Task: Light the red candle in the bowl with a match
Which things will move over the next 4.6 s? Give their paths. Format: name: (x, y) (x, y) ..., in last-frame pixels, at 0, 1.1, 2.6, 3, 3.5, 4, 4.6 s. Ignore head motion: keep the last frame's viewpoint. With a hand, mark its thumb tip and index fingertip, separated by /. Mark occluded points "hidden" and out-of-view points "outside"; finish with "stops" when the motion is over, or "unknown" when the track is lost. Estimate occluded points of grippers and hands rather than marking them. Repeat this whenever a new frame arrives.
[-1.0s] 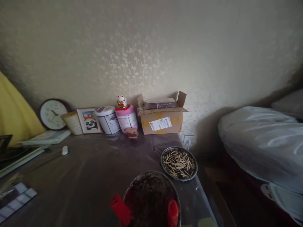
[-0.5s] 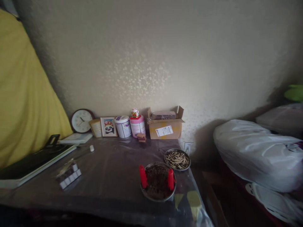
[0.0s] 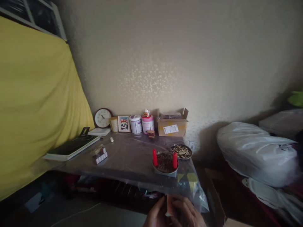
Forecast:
small brown matchbox: (169, 206) (165, 202) (169, 206) (167, 209) (168, 219) (167, 220) (167, 223)
left hand: (166, 195)/(174, 196) (161, 194)/(167, 194) (166, 199)/(170, 196) (164, 199)/(169, 199) (167, 205)/(172, 203) (167, 207)/(173, 206) (168, 208)/(175, 208)
right hand: (173, 217)/(171, 205) (170, 212)/(165, 200) (177, 214)/(168, 202) (176, 206)/(171, 201) (176, 207)/(172, 209) (176, 211)/(172, 213) (176, 213)/(173, 218)

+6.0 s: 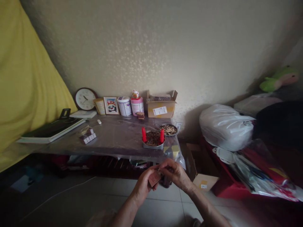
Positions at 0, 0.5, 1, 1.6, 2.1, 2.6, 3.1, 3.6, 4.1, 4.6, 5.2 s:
small brown matchbox: (154, 178) (153, 176) (150, 173) (151, 174) (152, 174) (153, 170) (154, 171) (154, 169) (155, 167) (156, 165) (156, 163)
wooden matchstick: hidden (161, 166) (156, 168) hidden hidden hidden hidden hidden (166, 157) (164, 161) (162, 161)
left hand: (155, 168)/(160, 167) (153, 167)/(158, 164) (149, 163)/(153, 162) (150, 164)/(154, 166) (150, 164)/(154, 166) (150, 164)/(154, 161) (153, 165)/(155, 160) (154, 166)/(154, 160) (151, 164)/(153, 159) (154, 164)/(157, 161) (155, 163)/(157, 160)
right hand: (162, 168)/(161, 170) (164, 164)/(165, 166) (160, 171)/(158, 170) (153, 181)/(153, 171) (154, 179)/(153, 171) (156, 175)/(156, 169) (159, 171)/(158, 167) (160, 168)/(160, 165) (169, 159)/(168, 156) (168, 160)/(166, 160) (168, 161)/(165, 161)

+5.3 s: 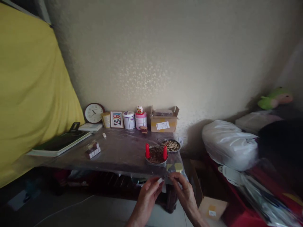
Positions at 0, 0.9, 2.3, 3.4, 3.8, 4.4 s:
small brown matchbox: (160, 181) (162, 184) (166, 190) (163, 186) stops
wooden matchstick: (167, 177) (171, 177) (180, 146) (168, 146) stops
left hand: (158, 182)/(160, 178) (158, 183)/(161, 180) (165, 188)/(166, 186) (159, 184)/(161, 183) stops
right hand: (173, 179)/(171, 178) (177, 181)/(173, 180) (184, 148)/(182, 149) (173, 147)/(172, 149) stops

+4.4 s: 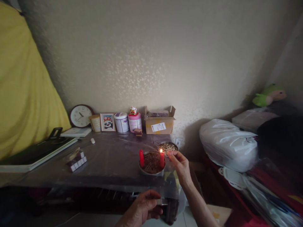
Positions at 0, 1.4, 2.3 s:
wooden matchstick: (165, 152) (192, 153) (188, 157)
right hand: (170, 153)/(169, 155) (202, 154)/(203, 156) (190, 158)/(191, 159)

